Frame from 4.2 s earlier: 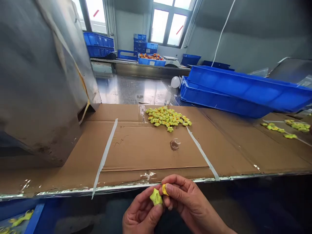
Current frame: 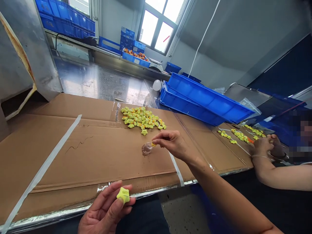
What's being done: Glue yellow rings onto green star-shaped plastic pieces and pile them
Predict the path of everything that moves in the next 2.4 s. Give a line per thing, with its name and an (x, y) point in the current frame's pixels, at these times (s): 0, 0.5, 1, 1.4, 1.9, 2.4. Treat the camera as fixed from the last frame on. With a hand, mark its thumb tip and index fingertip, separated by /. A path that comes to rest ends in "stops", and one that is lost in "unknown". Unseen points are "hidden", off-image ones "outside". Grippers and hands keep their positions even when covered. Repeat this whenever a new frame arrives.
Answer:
green star-shaped plastic piece: hidden hidden hidden (121, 200) (128, 208) (128, 204)
small yellow plastic ring: (153, 145) (152, 144) (157, 141) (160, 164) (151, 188) (147, 182)
right hand: (153, 140)/(153, 143) (153, 140)/(153, 141) (159, 138)/(158, 138) (160, 159)/(161, 158) (150, 182)/(151, 183) (147, 175)/(148, 177)

